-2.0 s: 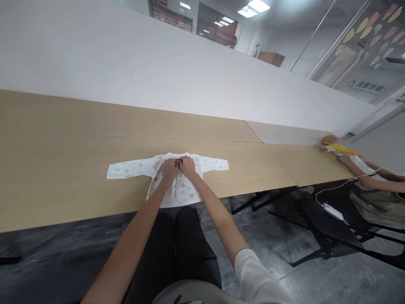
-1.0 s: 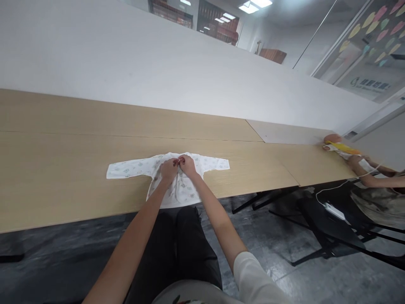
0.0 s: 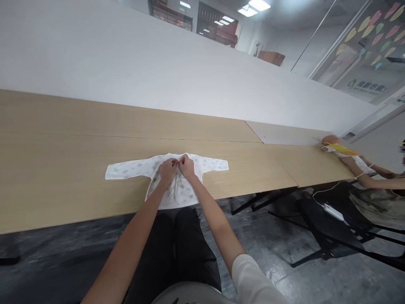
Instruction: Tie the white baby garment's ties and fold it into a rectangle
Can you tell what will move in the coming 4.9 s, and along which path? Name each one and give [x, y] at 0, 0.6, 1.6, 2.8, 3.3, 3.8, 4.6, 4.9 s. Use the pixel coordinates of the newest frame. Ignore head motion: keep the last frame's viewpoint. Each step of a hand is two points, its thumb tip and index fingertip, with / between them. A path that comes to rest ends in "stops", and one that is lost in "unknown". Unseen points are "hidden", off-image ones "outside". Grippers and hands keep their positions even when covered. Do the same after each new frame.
left hand: [175, 162]/[177, 162] [174, 164]/[178, 162] [176, 164]/[178, 158] [171, 161]/[173, 157] [176, 171]/[175, 172] stops
right hand: [182, 162]/[179, 161] [179, 163]/[179, 160] [181, 163]/[180, 161] [185, 162]/[185, 161] [181, 171]/[178, 173] stops

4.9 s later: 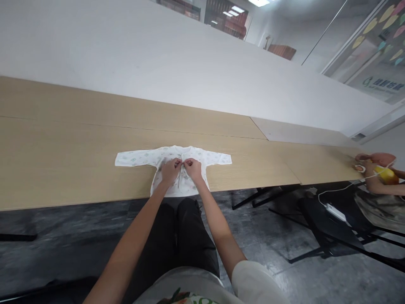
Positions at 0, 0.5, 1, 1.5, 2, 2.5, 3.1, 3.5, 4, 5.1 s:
left hand: [181, 163]/[182, 163] [180, 163]/[182, 162] [182, 162]/[182, 162] [180, 174]/[180, 174] [179, 175]/[179, 175] [180, 174]/[182, 174] [182, 175]/[182, 174] [180, 175]/[180, 173] [179, 161]/[182, 162] unknown
right hand: [185, 163]/[183, 163] [185, 162]/[183, 161] [188, 161]/[186, 160] [185, 174]/[182, 174] [185, 175]/[183, 175] [185, 174]/[181, 174] [186, 174]/[184, 172] [189, 175]/[186, 173] [187, 158]/[188, 158] [197, 151]/[194, 150]

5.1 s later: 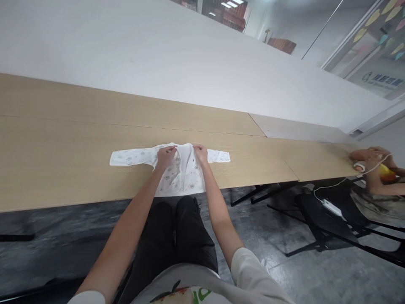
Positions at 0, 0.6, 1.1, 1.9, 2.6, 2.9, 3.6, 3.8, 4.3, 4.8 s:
right hand: [195, 149]/[192, 147] [182, 154]/[180, 151] [182, 154]/[181, 151] [182, 155]/[182, 154] [183, 153]/[180, 153] [184, 153]/[182, 154] [178, 163]/[179, 163] [182, 162]/[181, 162] [186, 161]/[183, 161] [186, 162]/[183, 157]

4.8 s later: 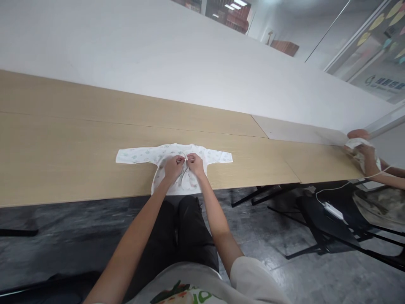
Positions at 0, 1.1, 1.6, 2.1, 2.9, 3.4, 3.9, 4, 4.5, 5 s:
left hand: [183, 160]/[184, 159] [182, 160]/[184, 161] [180, 160]/[182, 159] [183, 159]/[183, 161] [177, 171]/[179, 169] [181, 172]/[183, 170] stops
right hand: [189, 161]/[186, 157] [186, 162]/[184, 158] [187, 160]/[188, 158] [187, 160]/[189, 160] [180, 170]/[183, 168] [185, 170]/[183, 170] [187, 171]/[184, 167] [187, 171]/[184, 166] [189, 170]/[184, 166] [186, 171]/[185, 167]

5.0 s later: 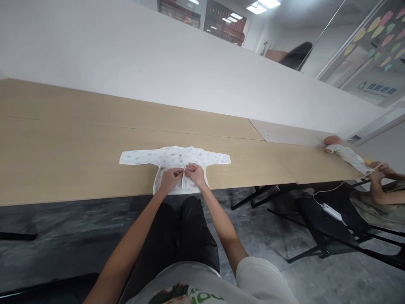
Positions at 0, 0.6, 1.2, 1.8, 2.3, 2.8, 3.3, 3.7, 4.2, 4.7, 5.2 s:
left hand: [182, 172]/[184, 171] [181, 172]/[184, 167] [181, 171]/[183, 168] [181, 171]/[181, 168] [180, 170]/[182, 168] [180, 171]/[181, 168] [184, 187]/[186, 183] [176, 190]/[185, 186] [182, 189]/[187, 184] [186, 192]/[190, 189] [157, 150]/[158, 150]
right hand: [186, 172]/[185, 167] [186, 172]/[184, 168] [187, 172]/[187, 170] [185, 171]/[184, 169] [183, 170]/[185, 167] [184, 169]/[184, 169] [189, 160]/[184, 159] [185, 159]/[181, 157] [185, 161]/[182, 156] [182, 165]/[182, 158] [205, 150]/[205, 147]

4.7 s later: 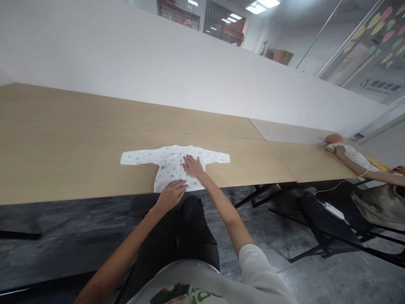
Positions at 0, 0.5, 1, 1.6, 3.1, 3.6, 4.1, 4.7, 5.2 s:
white patterned baby garment: [180, 167] [181, 168] [179, 166] [177, 129] [180, 169] [177, 167] stops
left hand: [185, 190]/[190, 188] [157, 150]/[158, 150] [160, 147]/[156, 147] [149, 126]/[142, 127] [173, 180]/[172, 171] [178, 168]/[179, 165] [176, 170]/[176, 159] [172, 176]/[176, 172] [171, 178]/[175, 172]
right hand: [182, 165]/[181, 158] [204, 149]/[204, 147] [202, 148]/[205, 149] [209, 130]/[214, 134] [218, 160]/[217, 161] [183, 180]/[187, 170] [204, 179]/[197, 173] [200, 177]/[199, 173] [196, 174]/[197, 167]

